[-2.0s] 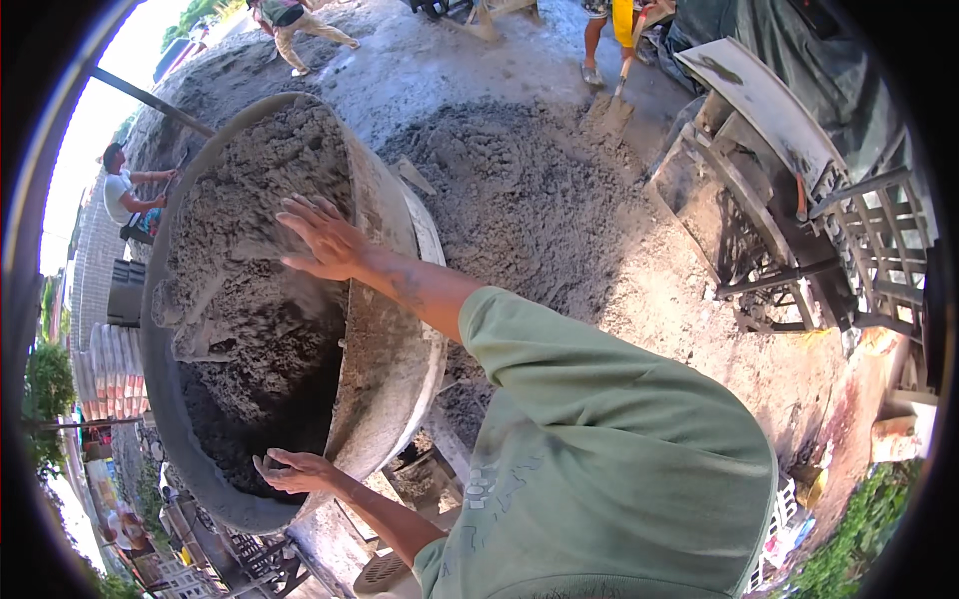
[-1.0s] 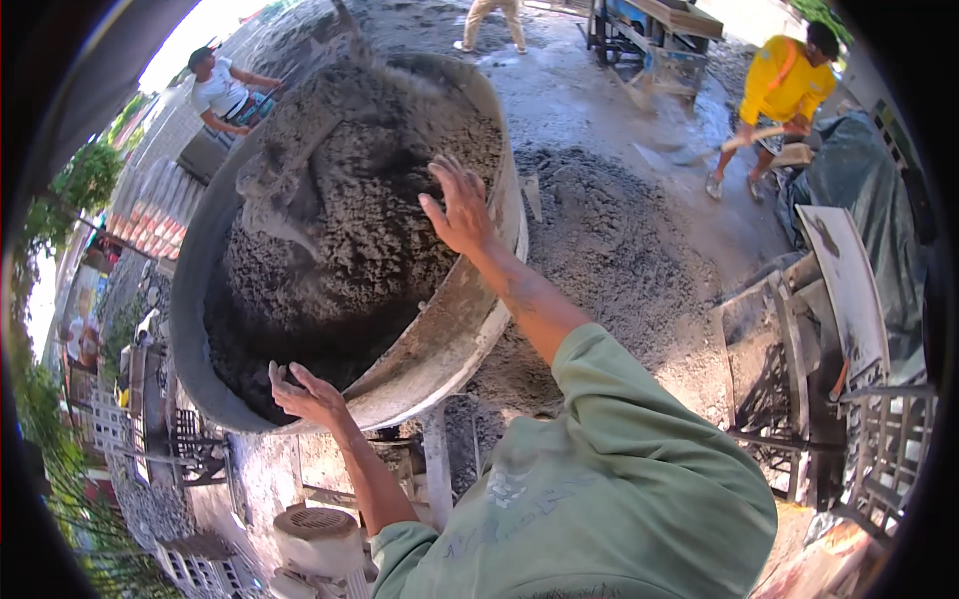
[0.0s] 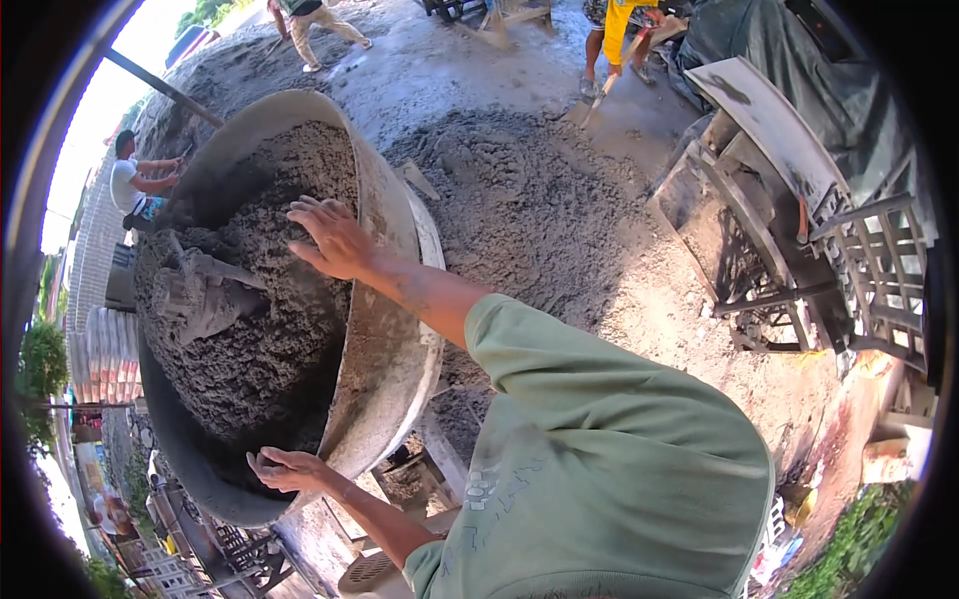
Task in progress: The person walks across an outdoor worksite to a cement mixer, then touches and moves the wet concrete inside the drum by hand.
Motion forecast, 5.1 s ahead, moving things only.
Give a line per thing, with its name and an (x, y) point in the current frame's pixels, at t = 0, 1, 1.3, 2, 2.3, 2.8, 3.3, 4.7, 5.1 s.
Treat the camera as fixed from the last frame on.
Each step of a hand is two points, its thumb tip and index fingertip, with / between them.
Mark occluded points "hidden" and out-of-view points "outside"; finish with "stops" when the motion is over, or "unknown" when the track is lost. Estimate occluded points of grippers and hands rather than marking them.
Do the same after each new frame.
left hand: (261, 447)/(249, 454) (270, 448)/(255, 456) (274, 447)/(275, 441) (279, 438)/(266, 440) (275, 443)/(265, 445) (270, 448)/(254, 448) (267, 449)/(253, 455) (268, 448)/(253, 455) (270, 439)/(253, 448)
right hand: (294, 247)/(294, 213) (303, 237)/(300, 208) (303, 236)/(298, 207) (304, 244)/(322, 244) (306, 244)/(326, 247) (304, 240)/(301, 213) (303, 241)/(299, 211) stops

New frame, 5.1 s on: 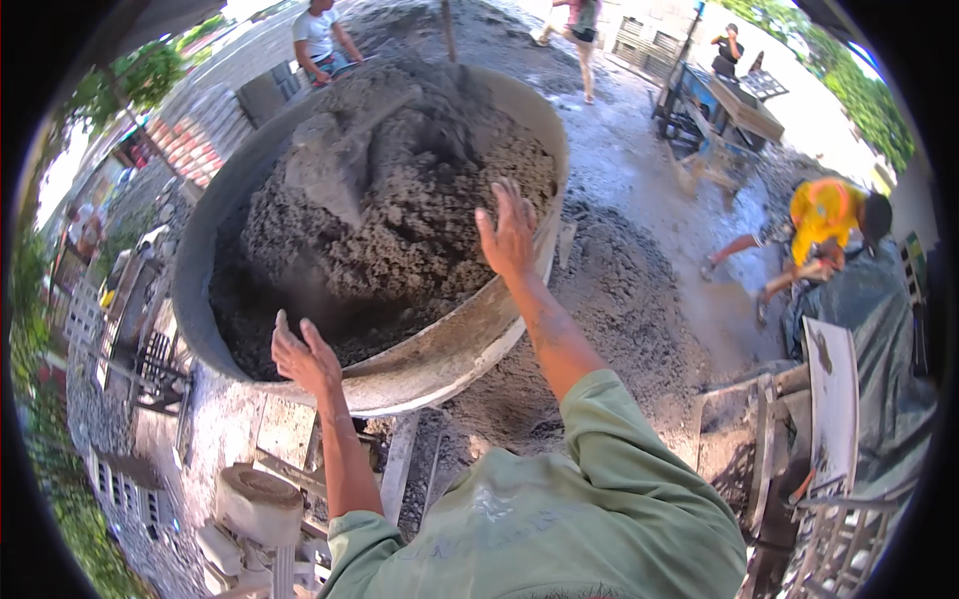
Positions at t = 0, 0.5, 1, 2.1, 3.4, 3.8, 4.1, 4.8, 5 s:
right hand: (480, 211)/(498, 183) (481, 211)/(498, 184) (481, 211)/(496, 187) (475, 211)/(491, 185) (491, 206)/(499, 181) (494, 203)/(503, 178) (492, 204)/(504, 180) (475, 218)/(483, 219) (477, 224)/(488, 233)

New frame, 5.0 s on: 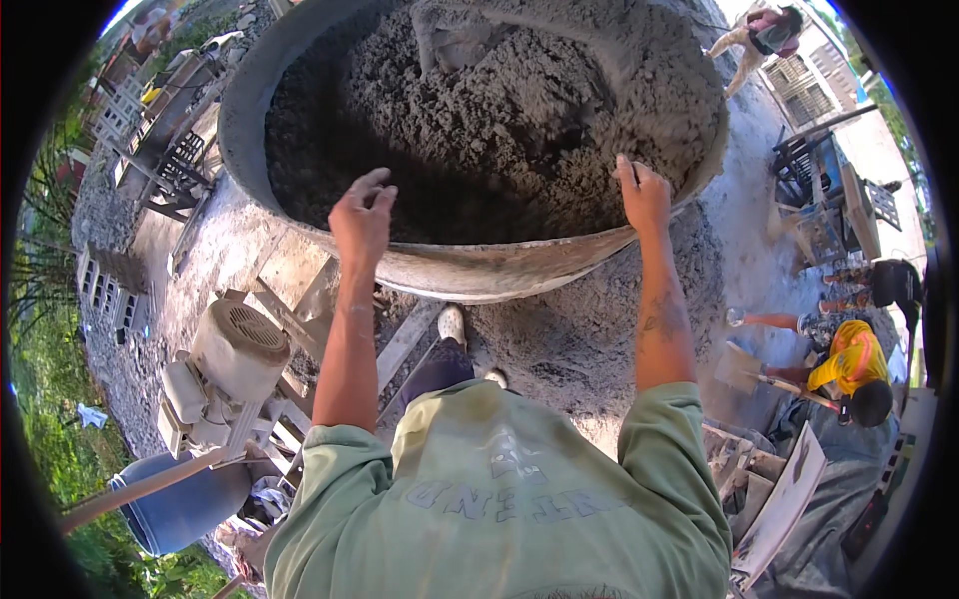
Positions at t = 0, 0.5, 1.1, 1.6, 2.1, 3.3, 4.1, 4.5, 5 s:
left hand: (390, 192)/(382, 172) (270, 109)/(267, 108) (338, 62)/(336, 56) (304, 66)/(309, 67) (322, 66)/(316, 53) (392, 245)/(411, 234) (235, 87)/(238, 81) (178, 128)/(191, 124) (265, 64)/(262, 55)
right hand: (619, 160)/(619, 172) (577, 156)/(586, 153) (505, 66)/(515, 49) (500, 73)/(510, 58) (529, 65)/(524, 61) (474, 46)/(480, 34) (602, 27)/(586, 15) (511, 10)/(527, 1) (505, 79)/(515, 68)

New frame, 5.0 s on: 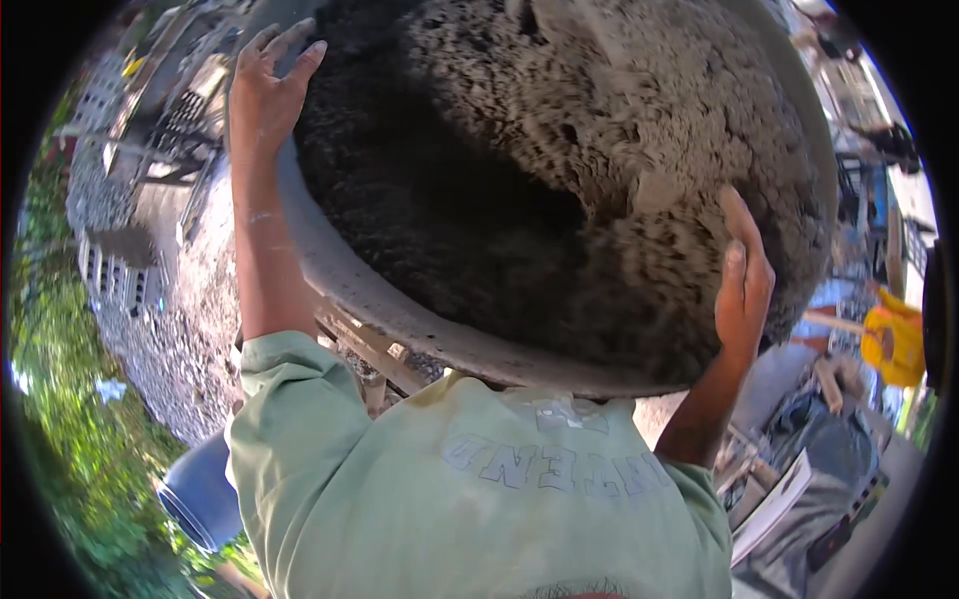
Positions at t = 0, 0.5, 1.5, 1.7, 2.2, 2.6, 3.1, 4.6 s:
small grey cement-coated stone: hidden hidden hidden hidden hidden (410, 137) (495, 341) hidden
left hand: (313, 49)/(303, 29) (299, 59)/(290, 55) (366, 139)/(360, 118) (365, 148)/(359, 126) (369, 157)/(368, 134) (405, 153)/(398, 133) (496, 351)/(493, 328) (106, 374)/(97, 338)
right hand: (736, 236)/(735, 196) (678, 182)/(691, 154) (682, 187)/(693, 174) (602, 201)/(607, 182) (602, 158)/(612, 145) (542, 149)/(542, 125) (566, 293)/(558, 272) (674, 174)/(652, 150)

